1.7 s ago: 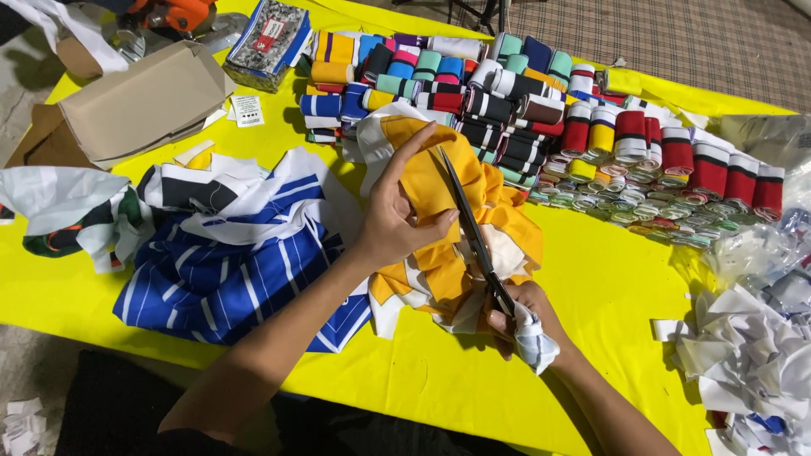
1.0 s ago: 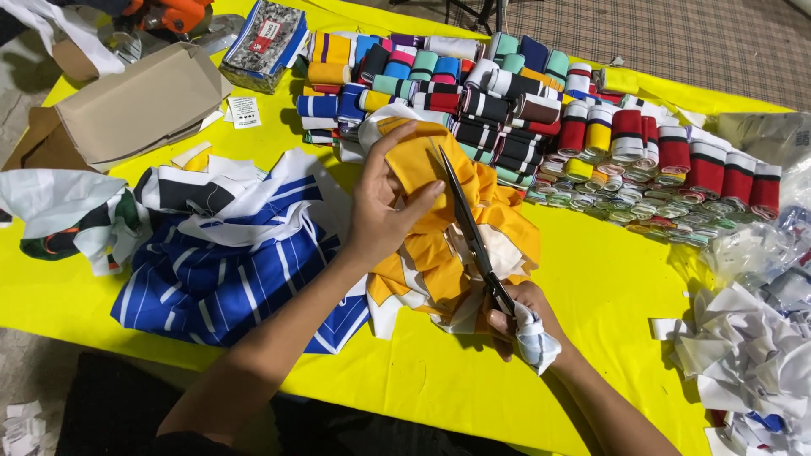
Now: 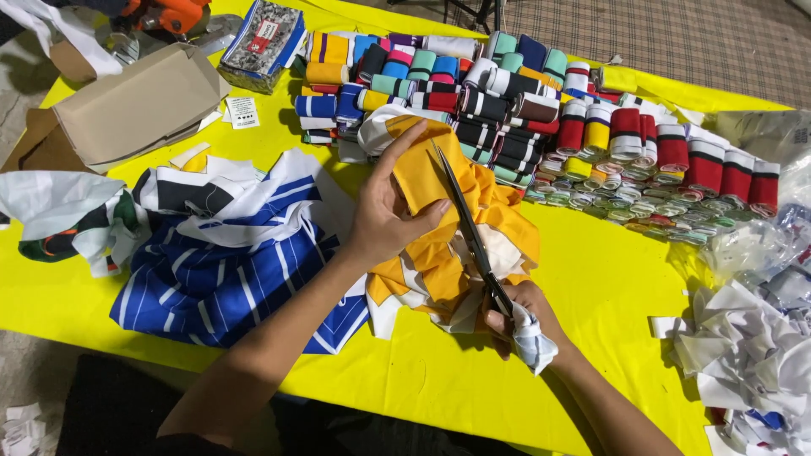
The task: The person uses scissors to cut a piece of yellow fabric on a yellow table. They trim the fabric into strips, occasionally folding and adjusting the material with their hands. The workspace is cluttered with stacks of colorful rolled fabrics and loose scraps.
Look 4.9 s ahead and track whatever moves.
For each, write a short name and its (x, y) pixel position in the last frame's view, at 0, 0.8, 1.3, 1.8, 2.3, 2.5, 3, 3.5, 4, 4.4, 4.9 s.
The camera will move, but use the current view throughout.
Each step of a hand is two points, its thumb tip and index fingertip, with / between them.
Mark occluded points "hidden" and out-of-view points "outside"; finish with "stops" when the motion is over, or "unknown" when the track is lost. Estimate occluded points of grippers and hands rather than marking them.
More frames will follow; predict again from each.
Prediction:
yellow fabric strip: (418, 177) (422, 184) (421, 184) (409, 170) (412, 176) (413, 178) (414, 179) (418, 181) (407, 164) (413, 173) (415, 175)
left hand: (448, 207)/(422, 124) (452, 218)/(428, 125) (448, 215)/(426, 124) (435, 191)/(402, 115) (442, 200)/(413, 123) (445, 202)/(419, 123) (444, 206)/(417, 124) (451, 209)/(423, 124) (424, 178)/(406, 122) (441, 197)/(414, 126) (446, 203)/(412, 127)

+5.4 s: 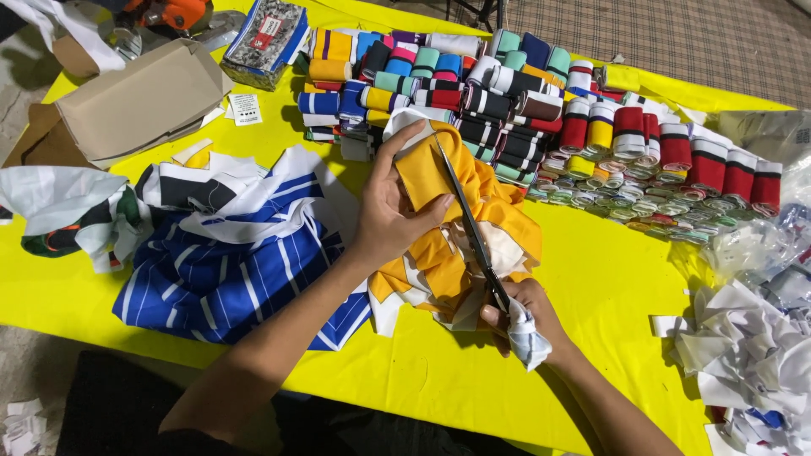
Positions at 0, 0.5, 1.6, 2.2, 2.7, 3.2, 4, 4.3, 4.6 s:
yellow fabric strip: (421, 174) (425, 177) (423, 174) (422, 177) (429, 179) (428, 184) (433, 189) stops
left hand: (453, 203)/(418, 122) (458, 207)/(426, 123) (450, 194)/(404, 109) (452, 199)/(402, 111) (456, 204)/(404, 112) (458, 208)/(402, 111) (457, 216)/(404, 114) (461, 218)/(412, 114) (461, 217)/(413, 113)

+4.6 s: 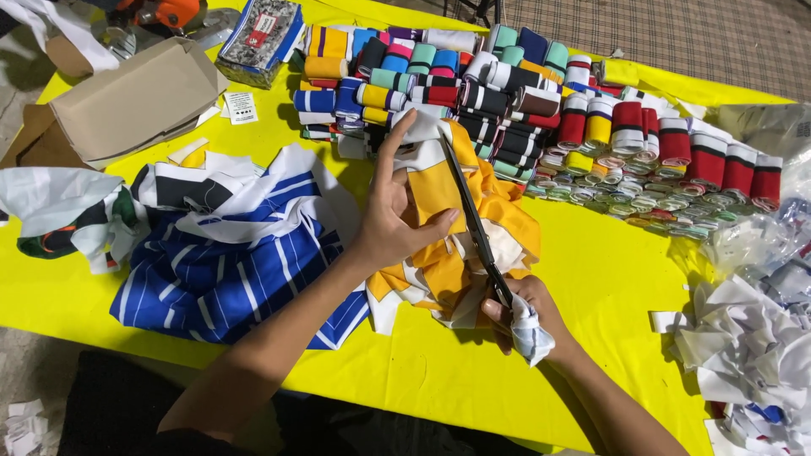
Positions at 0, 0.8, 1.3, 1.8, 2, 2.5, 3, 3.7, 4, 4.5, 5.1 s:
yellow fabric strip: (433, 189) (405, 171) (414, 194) (419, 199) (420, 200) (419, 201) (418, 203) (419, 204) (420, 205) (425, 208) (427, 212)
left hand: (457, 214)/(407, 109) (415, 163)/(404, 111) (437, 208)/(441, 142) (440, 222)/(451, 152) (436, 223)/(446, 159) (439, 227)/(451, 159) (438, 230)/(453, 158) (439, 233)/(453, 157) (440, 236)/(454, 158) (443, 239)/(457, 159) (447, 238)/(461, 159)
right hand: (480, 302)/(486, 320) (501, 300)/(514, 329) (503, 308)/(517, 331) (516, 312)/(515, 329) (515, 312)/(512, 328) (500, 319)/(501, 326) (493, 314)/(499, 324) stops

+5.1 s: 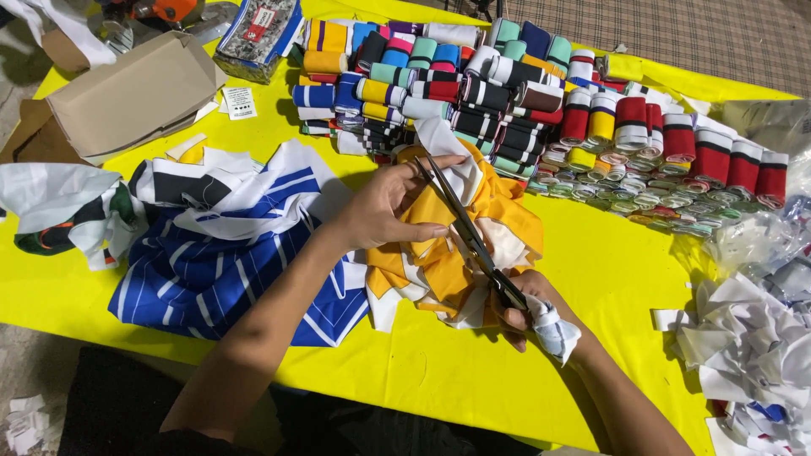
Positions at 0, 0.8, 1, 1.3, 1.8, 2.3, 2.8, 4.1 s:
black scissors with cloth-wrapped handle: (482, 253) (481, 252) (479, 252) (480, 252) (506, 237) (472, 240) (508, 270) (472, 251)
yellow fabric strip: (428, 208) (434, 214) (434, 214) (438, 219) (407, 174) (396, 200) (393, 273) (458, 258)
crumpled yellow and white fabric: (451, 248) (452, 253) (451, 255) (452, 256) (452, 237) (447, 257) (443, 259) (482, 297)
left hand: (448, 233)/(462, 153) (454, 243)/(472, 160) (453, 241)/(469, 158) (453, 246)/(470, 167) (394, 149)/(387, 109) (430, 186)/(403, 166) (393, 279)/(370, 305) (471, 241)/(483, 212)
right hand: (498, 312)/(496, 317) (487, 304)/(497, 317) (490, 312)/(496, 322) (492, 305)/(500, 321) (490, 292)/(497, 296) (501, 311)/(512, 279) (538, 327)/(543, 307) (462, 275)/(457, 238)

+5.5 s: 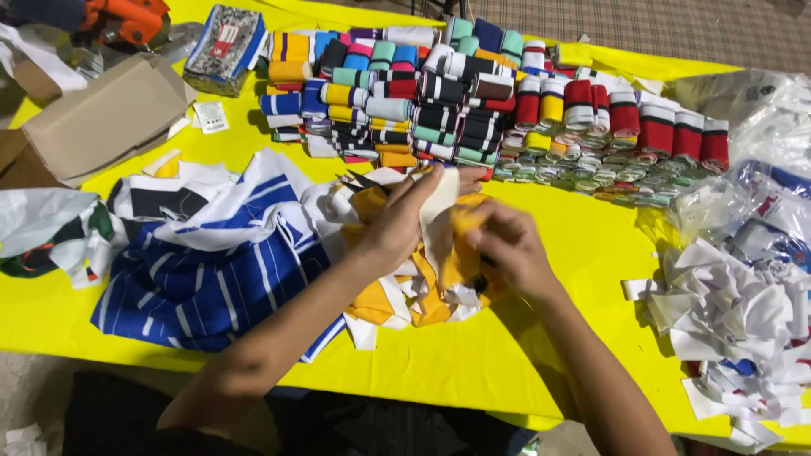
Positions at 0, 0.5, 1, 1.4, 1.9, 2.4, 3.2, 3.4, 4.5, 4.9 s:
yellow fabric strip: (446, 225) (453, 223) (488, 213) (448, 214) (435, 203) (426, 208) (463, 218) (455, 222) (457, 226) (458, 230)
left hand: (459, 167)/(474, 165) (451, 189)/(461, 142) (407, 136)/(415, 205) (464, 211)/(471, 220) (376, 135)/(380, 117) (364, 151)/(357, 130) (457, 207)/(477, 218) (453, 206)/(467, 219) (448, 212)/(467, 202) (458, 216)/(477, 196)
right hand: (470, 235)/(464, 228) (470, 233)/(466, 234) (603, 255)/(585, 257) (459, 248)/(454, 250) (515, 255)/(512, 251) (497, 245)/(483, 245) (477, 219)/(464, 215) (462, 228)/(456, 227) (470, 206)/(467, 214) (468, 206)/(461, 218)

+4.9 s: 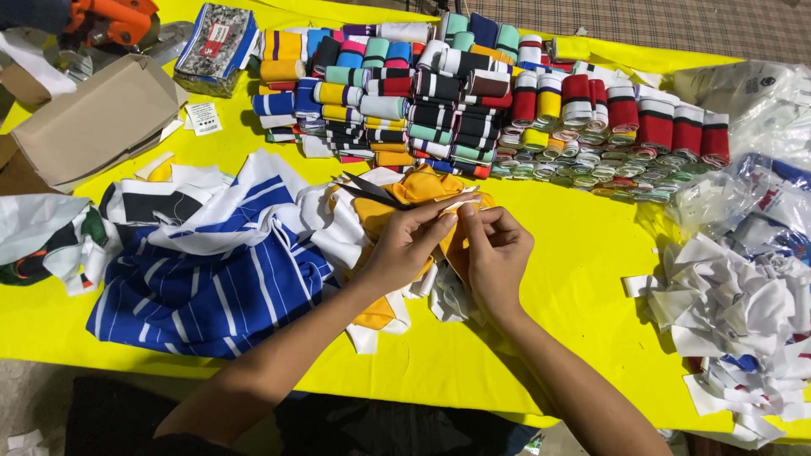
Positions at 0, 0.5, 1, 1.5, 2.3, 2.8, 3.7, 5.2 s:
yellow fabric strip: (455, 229) (455, 229) (382, 197) (395, 196) (403, 195) (458, 235) (416, 203) (473, 234)
left hand: (454, 216)/(473, 195) (455, 204)/(476, 198) (319, 114)/(338, 99) (301, 109)/(313, 96) (254, 112)/(264, 99) (420, 194)/(423, 164) (470, 240)/(489, 215) (464, 274)/(437, 279)
right hand: (464, 204)/(458, 217) (464, 201)/(459, 210) (437, 262)/(429, 261) (456, 275)/(466, 268) (526, 260)/(537, 249) (492, 230)/(490, 244) (480, 218)/(464, 226) (506, 209)/(497, 215)

